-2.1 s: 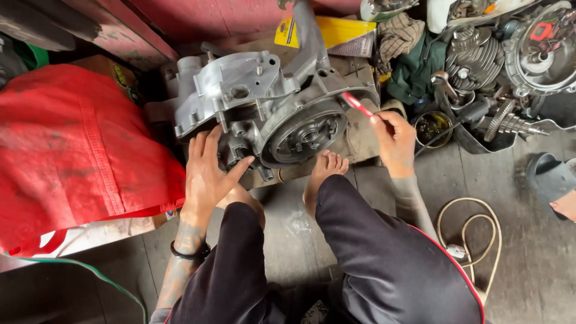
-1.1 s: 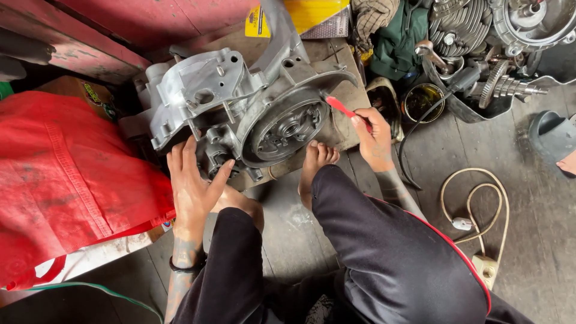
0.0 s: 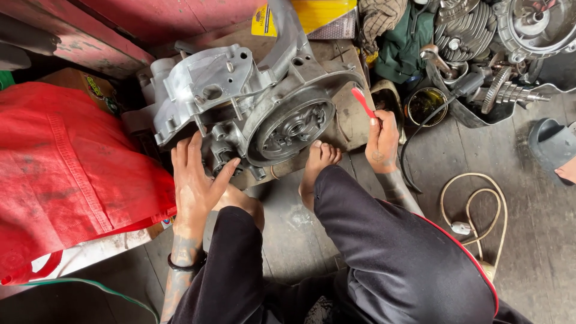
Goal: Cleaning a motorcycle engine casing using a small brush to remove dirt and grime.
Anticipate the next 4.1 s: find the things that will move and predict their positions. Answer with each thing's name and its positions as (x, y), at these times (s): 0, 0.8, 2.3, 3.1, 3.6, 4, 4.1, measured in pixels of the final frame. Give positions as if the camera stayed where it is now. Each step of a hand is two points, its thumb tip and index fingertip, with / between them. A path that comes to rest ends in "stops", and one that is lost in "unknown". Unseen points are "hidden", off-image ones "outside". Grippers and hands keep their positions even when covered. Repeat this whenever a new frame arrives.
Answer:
red toothbrush: (366, 106) (362, 99) (355, 64) (326, 73) (317, 67) (332, 55) (338, 21)
left hand: (243, 161)/(206, 133) (244, 162)/(205, 134) (236, 140)/(223, 102) (254, 118)/(252, 71) (243, 112)/(256, 78) (228, 114)/(222, 68) (222, 117)/(206, 71)
right hand: (374, 119)/(372, 114) (370, 111)/(365, 112) (377, 73)/(372, 83) (342, 99)/(344, 85) (338, 70)/(331, 59) (391, 12)/(397, 19) (348, 16)/(363, 6)

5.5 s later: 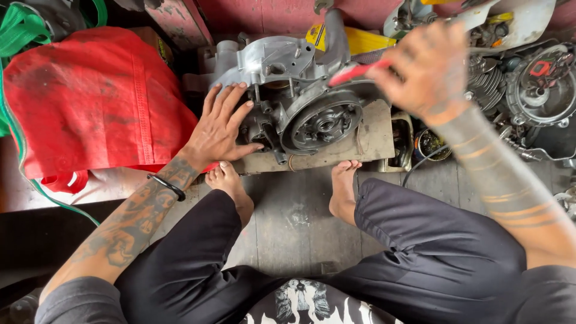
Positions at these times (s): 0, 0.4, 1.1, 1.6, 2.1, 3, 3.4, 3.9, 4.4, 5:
red toothbrush: (362, 71) (338, 93) (359, 83) (365, 76) (364, 67) (334, 111) (332, 111) (321, 112) (313, 140) (313, 134)
left hand: (262, 145)/(251, 99) (263, 142)/(244, 88) (263, 133)/(242, 88) stops
right hand: (360, 66)/(386, 58) (345, 79)/(363, 67) (358, 82)/(378, 69) (378, 68)/(388, 65) (367, 69)/(385, 61) (348, 115)/(347, 113) (353, 115)/(350, 116) (345, 135)/(339, 113) (335, 135)/(324, 129) (332, 134)/(331, 133)

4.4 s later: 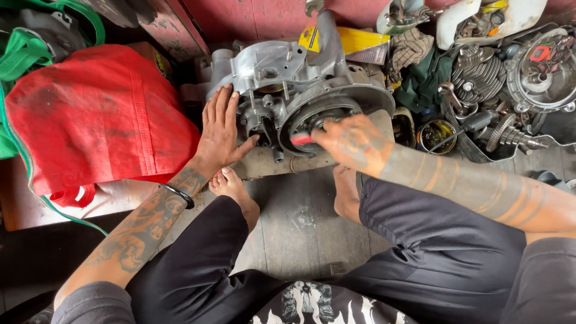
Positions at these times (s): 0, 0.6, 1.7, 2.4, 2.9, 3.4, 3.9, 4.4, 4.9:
red toothbrush: (309, 140) (308, 134) (331, 111) (341, 132) (346, 150) (343, 139) (344, 141) (339, 139) (350, 149)
right hand: (330, 133)/(319, 127) (327, 132)/(326, 131) (353, 103)/(364, 117) (359, 143)/(357, 132) (344, 150)/(332, 152) (346, 145)/(344, 146) (346, 140)/(338, 152) (343, 144)/(342, 143) (345, 141)/(342, 143)

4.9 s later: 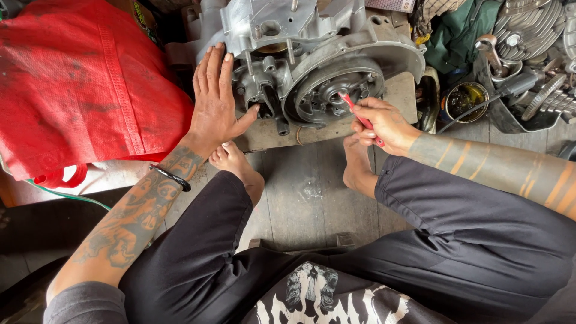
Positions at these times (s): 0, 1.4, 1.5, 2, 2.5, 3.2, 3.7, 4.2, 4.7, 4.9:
red toothbrush: (361, 118) (361, 112) (372, 104) (360, 117) (379, 101) (388, 91) (377, 85) (340, 118) (324, 104) (326, 98)
right hand: (357, 108)/(353, 110) (396, 110)/(393, 107) (414, 96)/(411, 100) (382, 123)/(383, 116) (404, 102)/(402, 99) (439, 88)/(438, 76) (404, 109)/(399, 97) (364, 125)/(356, 110) (345, 122)/(344, 111) (348, 115)/(345, 102)

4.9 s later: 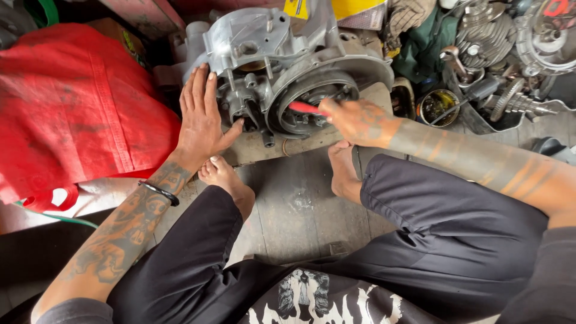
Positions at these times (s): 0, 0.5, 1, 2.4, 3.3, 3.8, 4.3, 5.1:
red toothbrush: (310, 109) (308, 108) (334, 111) (388, 34) (385, 33) (384, 32) (378, 30) (381, 40)
left hand: (243, 117)/(214, 73) (238, 112)/(207, 64) (241, 115)/(213, 65) (245, 121)/(227, 68) (265, 108)/(223, 70) stops
right hand: (331, 123)/(327, 112) (334, 110)/(321, 104) (350, 104)/(352, 99) (407, 36)/(408, 40) (393, 30)/(400, 39) (391, 31)/(401, 40) (383, 26)/(395, 39) (387, 34)/(398, 46)

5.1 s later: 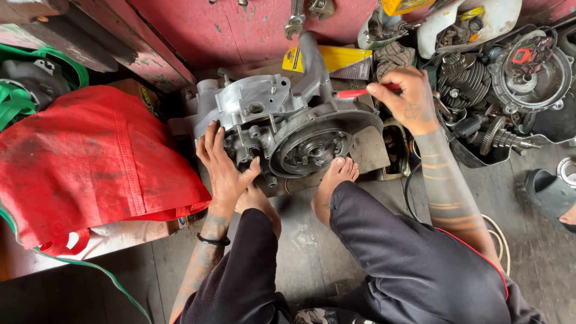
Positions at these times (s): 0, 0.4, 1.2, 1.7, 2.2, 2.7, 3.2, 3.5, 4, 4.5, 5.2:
red toothbrush: (363, 92) (362, 100) (349, 107) (345, 107) (351, 99) (350, 106) (356, 100) (359, 98) (358, 93) (362, 86) (363, 101)
left hand: (263, 158)/(223, 127) (260, 160)/(229, 134) (264, 164)/(234, 138) stops
right hand: (367, 87)/(378, 96) (365, 85)/(374, 96) (350, 101)/(371, 96) (343, 108)/(368, 97) (348, 108)/(371, 94) (352, 104)/(374, 101) (362, 93)/(381, 101) (367, 90)/(379, 103) (366, 89)/(379, 100) (370, 83)/(384, 97) (370, 94)/(381, 104)

